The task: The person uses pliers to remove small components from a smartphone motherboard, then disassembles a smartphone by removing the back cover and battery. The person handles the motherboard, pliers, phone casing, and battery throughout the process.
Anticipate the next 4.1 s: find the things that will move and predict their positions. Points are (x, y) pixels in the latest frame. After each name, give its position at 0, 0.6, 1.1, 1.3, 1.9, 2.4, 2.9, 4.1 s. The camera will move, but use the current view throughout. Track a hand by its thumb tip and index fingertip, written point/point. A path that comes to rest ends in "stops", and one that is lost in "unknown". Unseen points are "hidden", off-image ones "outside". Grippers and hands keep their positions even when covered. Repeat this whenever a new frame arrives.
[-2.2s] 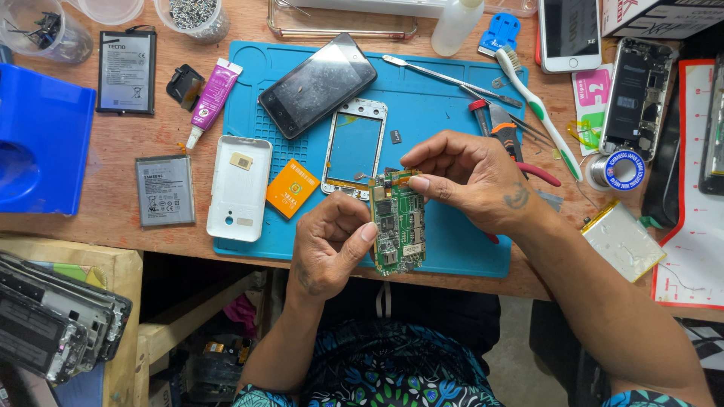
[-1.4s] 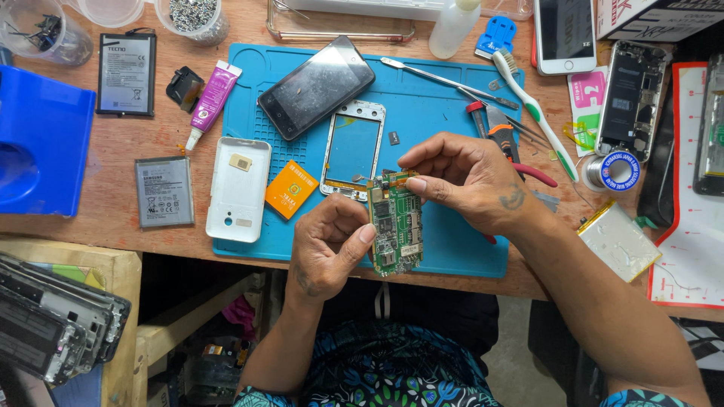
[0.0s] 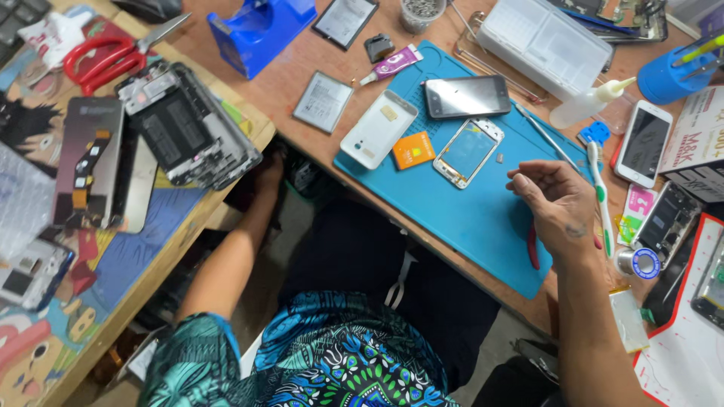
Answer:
white phone front frame: (468, 151) (468, 151) (468, 151) (468, 151) (460, 176) (391, 245) (324, 297) hidden
left hand: (279, 143)/(272, 141) (302, 168)/(296, 160) (383, 245)/(386, 229) (443, 149)/(439, 111) (454, 205)/(463, 149) (389, 284)/(384, 197) (309, 323)/(322, 261) (409, 163)/(407, 128)
right hand: (516, 180)/(520, 168) (493, 194)/(495, 183) (504, 192)/(514, 176) (498, 205)/(513, 184) (494, 204)/(506, 185) (486, 201)/(495, 187) (480, 193)/(482, 186) (482, 187)/(481, 178)

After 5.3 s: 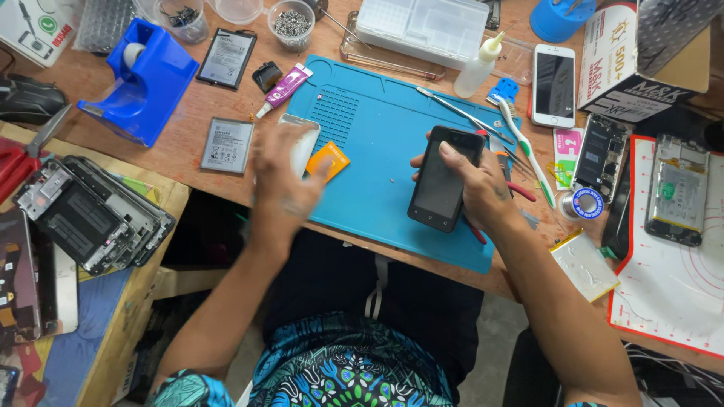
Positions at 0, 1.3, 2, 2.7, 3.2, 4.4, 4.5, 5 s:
white phone back cover: (301, 144) (334, 168) (250, 256) hidden hidden hidden hidden hidden
black smartphone: (445, 177) (438, 181) (438, 181) (434, 181) (437, 150) (466, 155) stops
left hand: (334, 162)/(313, 126) (341, 184)/(319, 147) (258, 250)/(257, 244) (339, 259)/(349, 245) (411, 176)/(409, 157) (439, 200)/(451, 174) (441, 201)/(453, 175) (444, 196)/(450, 183)
right hand: (446, 147)/(431, 138) (431, 157)/(422, 152) (430, 153)/(422, 151) (435, 155)/(426, 148) (446, 152)/(459, 119) (464, 148)/(492, 101) (463, 147)/(491, 100) (462, 156)/(490, 95)

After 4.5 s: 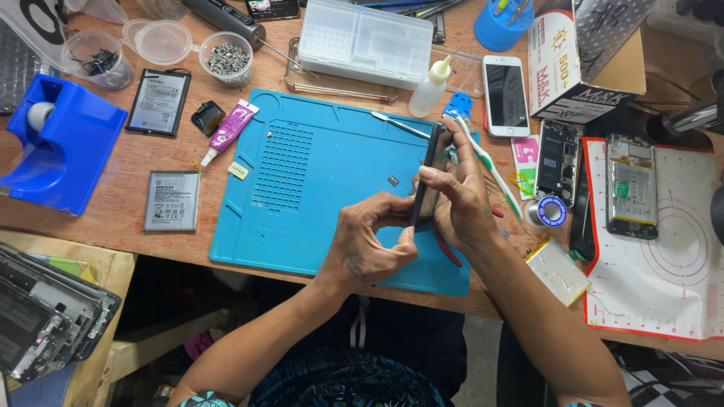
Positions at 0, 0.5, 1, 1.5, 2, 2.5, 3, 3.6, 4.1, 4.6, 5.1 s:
black smartphone: (429, 176) (431, 176) (439, 185) (412, 168) (391, 147) (368, 143) (375, 142) (383, 142) (398, 135) (395, 137) (414, 156)
black phone back cover: hidden hidden (440, 185) (417, 172) hidden hidden hidden hidden hidden hidden hidden
left hand: (413, 235)/(420, 205) (414, 229)/(419, 213) (409, 140)/(407, 141) (390, 141)/(393, 142) (407, 158)/(383, 140) (391, 143)/(356, 129) (400, 151)/(370, 127) (408, 160)/(361, 102) (411, 184)/(370, 102) (411, 189)/(367, 101) (403, 205)/(402, 130)
right hand: (426, 174)/(445, 119) (426, 184)/(444, 115) (458, 151)/(394, 147) (428, 161)/(403, 159) (410, 174)/(393, 175) (400, 196)/(392, 168) (397, 204)/(392, 167) (397, 203)/(398, 165) (415, 191)/(415, 143) (416, 193)/(415, 143) (437, 169)/(446, 119)

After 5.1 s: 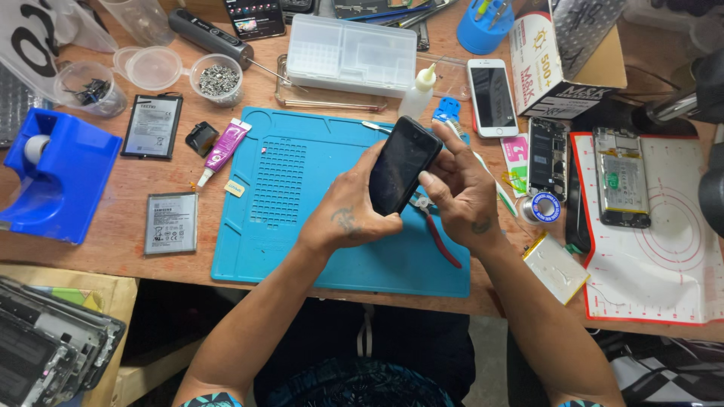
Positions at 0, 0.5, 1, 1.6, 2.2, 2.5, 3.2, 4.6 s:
black smartphone: (403, 166) (405, 167) (408, 166) (372, 158) (311, 123) (304, 114) (313, 134) (389, 164)
black phone back cover: hidden hidden (428, 172) (400, 186) (365, 204) (344, 172) stops
small black phone battery: hidden hidden hidden hidden (314, 143) (307, 134) (316, 153) (381, 198)
red-capped screwdriver: hidden hidden hidden hidden hidden hidden (427, 179) (393, 190)
left hand: (396, 215)/(390, 141) (393, 217)/(389, 137) (392, 217)/(395, 140) (356, 175)/(375, 179) (291, 139)/(325, 121) (269, 118)/(317, 113) (274, 121)/(326, 121) (361, 154)/(397, 176)
right hand: (426, 178)/(432, 129) (447, 158)/(441, 135) (454, 153)/(443, 142) (448, 154)/(436, 148) (411, 177)/(400, 168) (430, 159)/(427, 147) (426, 192)/(441, 185) (368, 224)/(393, 172)

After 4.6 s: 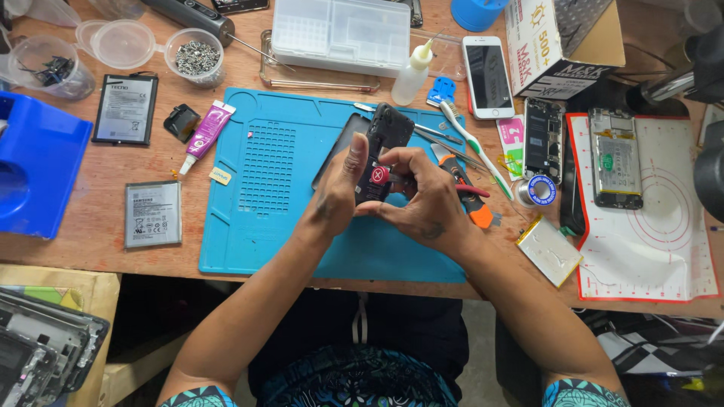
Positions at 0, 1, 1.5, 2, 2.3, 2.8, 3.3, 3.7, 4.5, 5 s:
black smartphone: (382, 149) (382, 146) (288, 105) (273, 105) (286, 112) (330, 121) (346, 137) (347, 136) (353, 137) (348, 131)
small black phone battery: (374, 185) (373, 177) (380, 171) (345, 157) (325, 149) (294, 136) stops
red-capped screwdriver: (387, 177) (404, 194) (418, 167) (381, 118) (358, 89) (405, 137) (367, 172) (385, 205) (395, 175) (380, 184)
cream SIM card: hidden (384, 152) (300, 94) (285, 98) (295, 102) (337, 118) (350, 130) (356, 138) (362, 141) hidden
left hand: (354, 139)/(390, 163) (352, 134)/(386, 154) (279, 92)/(312, 96) (279, 102)/(299, 97) (290, 104)/(307, 98) (344, 122)/(350, 117) (318, 122)/(357, 132) (316, 123)/(356, 131) (317, 125)/(362, 129) (325, 119)/(355, 131)
right hand: (361, 213)/(386, 158) (368, 198)/(397, 173) (388, 168)/(389, 160) (316, 122)/(318, 129) (349, 99)/(347, 97) (375, 135)/(376, 118) (362, 156)/(350, 128) (354, 173)/(348, 156) (364, 156)/(366, 133) (358, 167)/(364, 160)

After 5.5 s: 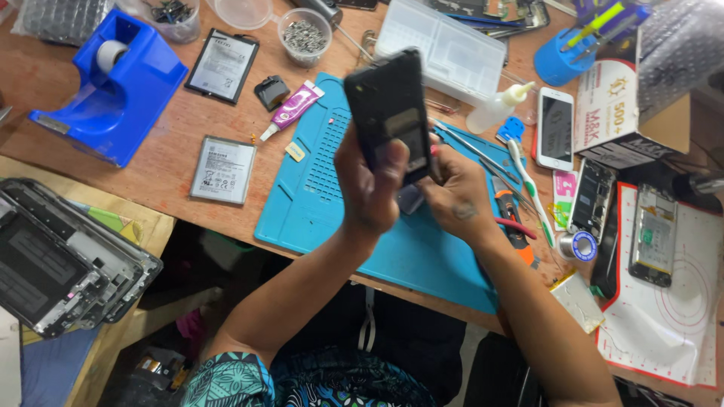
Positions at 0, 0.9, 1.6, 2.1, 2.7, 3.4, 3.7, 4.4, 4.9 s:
black smartphone: (391, 116) (443, 182) (438, 242) (433, 245) (431, 244) (427, 248) (430, 245) stops
red-capped screwdriver: (436, 159) (536, 170) (524, 199) (498, 204) (483, 196) (466, 194) (473, 195) (482, 190) (480, 192)
left hand: (400, 142)/(402, 113) (439, 158)/(446, 159) (439, 284)/(432, 204) (430, 281)/(418, 218) (428, 278)/(418, 222) (428, 279)/(418, 223) (429, 278)/(419, 224) stops
right hand: (414, 173)/(418, 173) (533, 157)/(505, 171) (506, 197)/(537, 175) (475, 201)/(518, 172) (455, 195)/(495, 163) (433, 195)/(470, 164) (447, 199)/(475, 169) (459, 201)/(495, 161) (461, 202)/(495, 160)

